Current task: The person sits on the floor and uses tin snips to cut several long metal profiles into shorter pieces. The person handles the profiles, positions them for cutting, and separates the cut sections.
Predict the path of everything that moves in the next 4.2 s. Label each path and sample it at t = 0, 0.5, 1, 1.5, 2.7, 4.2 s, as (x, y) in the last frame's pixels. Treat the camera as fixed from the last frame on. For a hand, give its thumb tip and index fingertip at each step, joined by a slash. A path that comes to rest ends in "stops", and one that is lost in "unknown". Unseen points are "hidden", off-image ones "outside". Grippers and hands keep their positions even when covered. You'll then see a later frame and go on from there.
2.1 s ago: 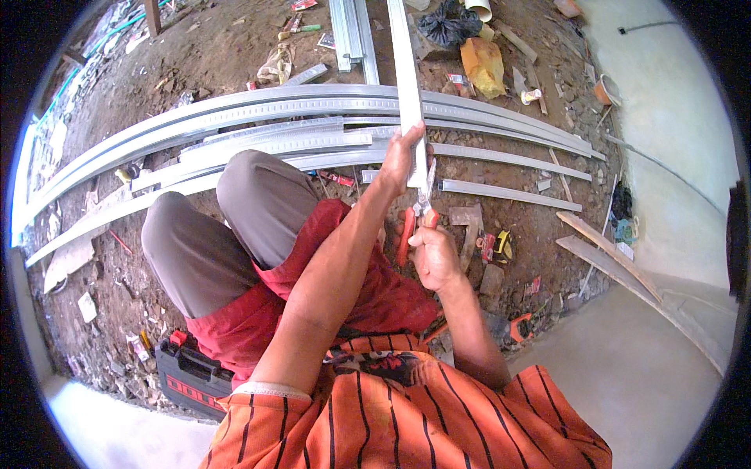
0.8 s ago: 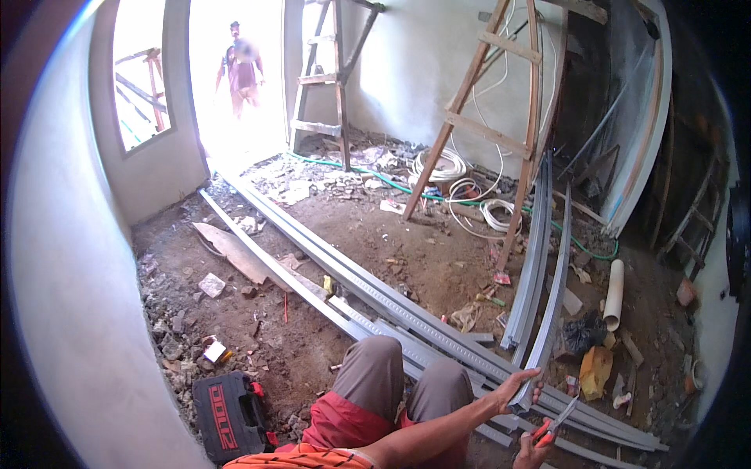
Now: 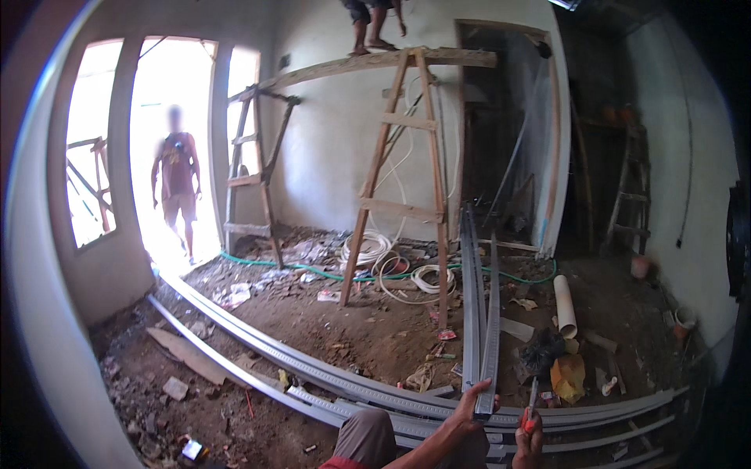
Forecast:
long silver metal profile: (493, 328) (496, 327) (496, 339) (484, 360) (484, 363) (478, 367)
red-handled tin snips: (530, 413) (512, 417) (494, 433) (479, 438) (470, 437) (443, 436)
left hand: (488, 380)/(492, 388) (482, 390)/(493, 393) (486, 419)/(483, 402) (469, 413)/(467, 404) (451, 447)/(446, 435) (430, 450)/(439, 448)
right hand: (519, 432)/(521, 430) (483, 433)/(501, 418) (468, 445)/(494, 429) (462, 450)/(485, 429) (465, 447)/(479, 427) (453, 446)/(462, 426)

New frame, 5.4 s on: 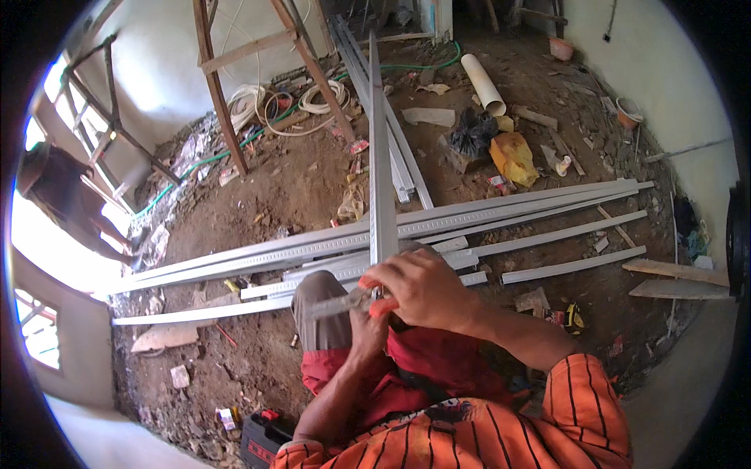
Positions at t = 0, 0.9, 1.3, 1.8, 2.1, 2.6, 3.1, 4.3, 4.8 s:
long silver metal profile: (381, 170) (381, 186) (402, 172) (386, 173) (384, 169) (387, 170) (394, 153) (417, 161) (392, 133)
red-handled tin snips: (358, 301) (372, 294) (474, 243) (422, 265) (410, 261) (429, 227) (470, 242) (489, 257) (476, 244)
left hand: (388, 293)/(392, 289) (397, 305)/(393, 285) (393, 190)/(433, 190) (393, 196)/(413, 208) (387, 202)/(408, 210) (378, 192)/(408, 202) (417, 195)/(421, 202) (443, 208)/(448, 210) (413, 198)/(424, 207)
right hand: (380, 298)/(376, 279) (399, 292)/(388, 267) (439, 246)/(448, 224) (418, 273)/(420, 243) (413, 276)/(411, 242) (419, 277)/(419, 229) (500, 245)/(491, 207) (509, 276)/(501, 264) (468, 257)/(474, 239)

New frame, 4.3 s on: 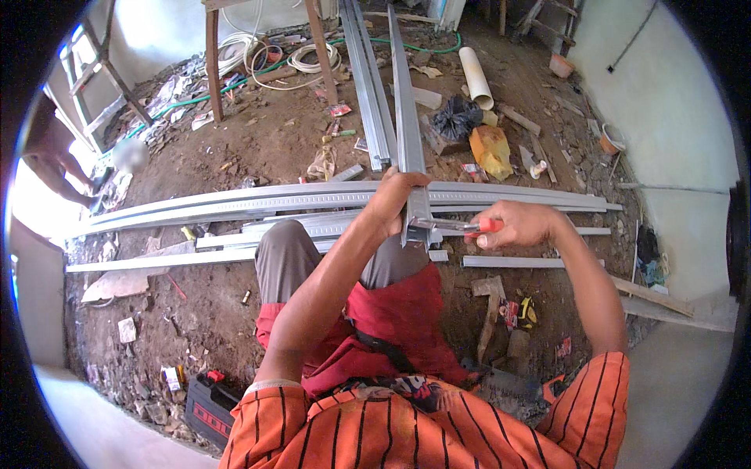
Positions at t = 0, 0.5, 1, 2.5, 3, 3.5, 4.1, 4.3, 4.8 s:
long silver metal profile: (407, 123) (388, 92) (392, 82) (397, 82) (400, 79) (439, 57) (451, 30) (458, 30) (460, 25)
red-handled tin snips: (464, 227) (456, 210) (417, 175) (427, 167) (461, 172) (514, 151) (537, 70) stops
left hand: (425, 173)/(429, 176) (397, 158)/(404, 170) (378, 135)/(392, 145) (375, 137)/(394, 136) (373, 123)/(401, 131) (402, 70)/(438, 87) (430, 12)/(461, 14) (435, 13)/(466, 18) (444, 14)/(470, 24)
right hand: (482, 248)/(474, 237) (446, 222)/(454, 205) (394, 197)/(399, 191) (419, 198)/(420, 171) (451, 197)/(464, 156) (504, 147)/(526, 118) (562, 90)/(579, 55) (556, 87)/(575, 53) (555, 90)/(579, 55)

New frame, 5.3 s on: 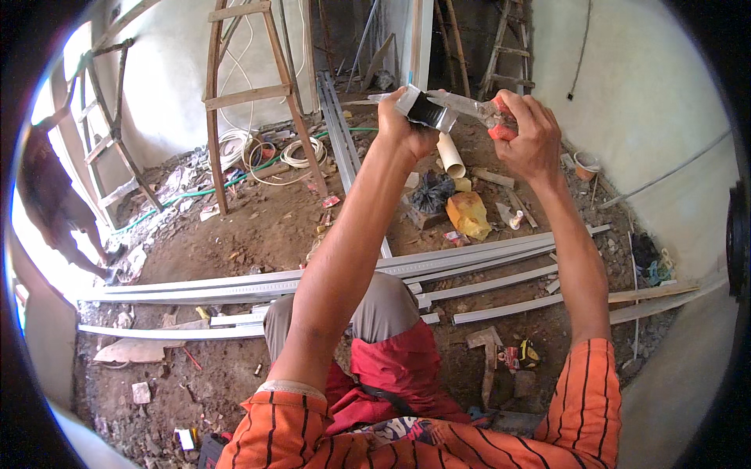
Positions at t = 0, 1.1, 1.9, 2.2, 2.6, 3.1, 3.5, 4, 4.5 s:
long silver metal profile: (413, 103) (394, 103) (385, 110) (385, 113) (393, 119) (395, 119) (399, 124) (385, 111) (375, 119)
red-handled tin snips: (483, 114) (484, 116) (483, 147) (479, 147) (491, 168) (498, 164) (497, 172) (487, 159) (467, 165)
left hand: (399, 87)/(423, 84) (411, 95)/(438, 93) (398, 105)/(422, 109) (404, 109)/(430, 116) (416, 119)/(433, 125) (421, 122)/(436, 129) (421, 123)/(445, 130) (404, 106)/(421, 111) (378, 116)/(393, 121)
right hand: (505, 127)/(502, 94) (506, 133)/(503, 101) (499, 170)/(500, 137) (497, 169)/(502, 138) (496, 191)/(500, 170) (513, 186)/(521, 154) (499, 196)/(502, 190) (494, 180)/(497, 155) (461, 186)/(467, 169)

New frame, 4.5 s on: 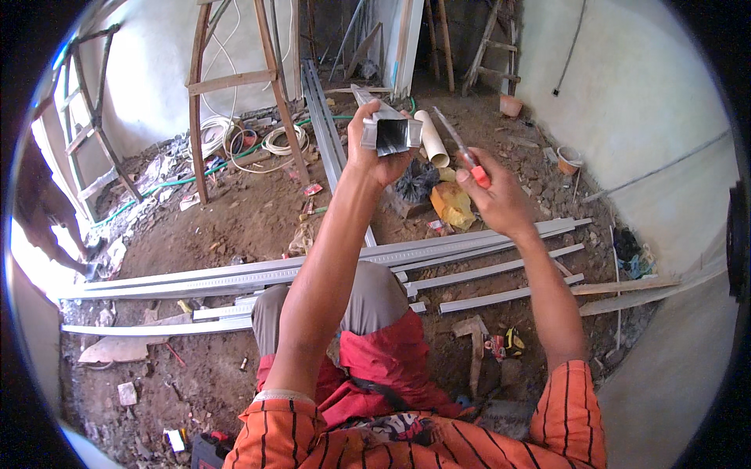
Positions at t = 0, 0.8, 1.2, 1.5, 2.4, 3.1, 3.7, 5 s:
long silver metal profile: (373, 103) (382, 150) (372, 161) (367, 166) (365, 170) (363, 166) (364, 161) (364, 168)
red-handled tin snips: (466, 154) (448, 203) (421, 223) (413, 225) (412, 226) (438, 203) (400, 236) (388, 239)
left hand: (376, 100)/(391, 106) (409, 172)/(419, 180) (395, 188)/(403, 200) (390, 194)/(394, 206) (388, 218)/(394, 221) (377, 192)/(385, 200) (362, 176)/(372, 183) (352, 178)/(380, 183)
right hand: (460, 174)/(465, 158) (457, 217)/(455, 188) (436, 234)/(425, 207) (431, 235)/(420, 212) (441, 227)/(424, 205) (444, 221)/(437, 195) (399, 257)/(398, 230) (384, 258)/(389, 229)

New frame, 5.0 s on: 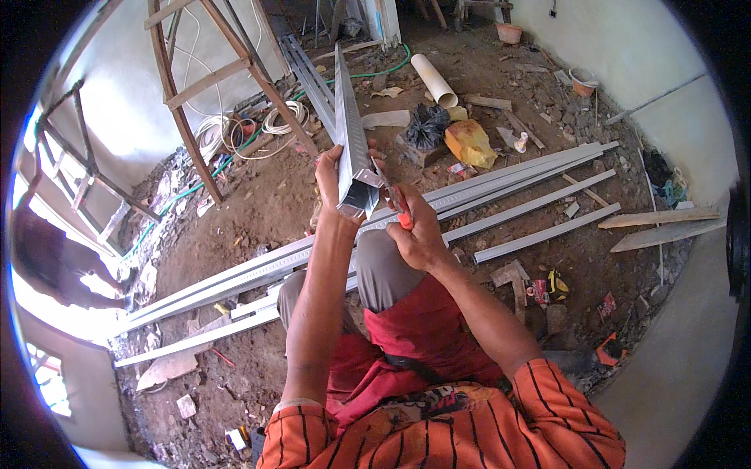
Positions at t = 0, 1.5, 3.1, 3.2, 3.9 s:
long silver metal profile: (350, 129) (357, 134) (367, 147) (369, 144) (376, 153)
red-handled tin snips: (395, 200) (405, 206) (474, 255) stops
left hand: (339, 144)/(373, 141) (349, 155)/(380, 158) (419, 209)/(424, 213) (420, 209)/(425, 213) (419, 221)/(421, 222)
right hand: (395, 222)/(394, 189) (404, 228)/(402, 200) (472, 256)/(470, 268) (471, 256)/(469, 267) (471, 265)/(467, 261)

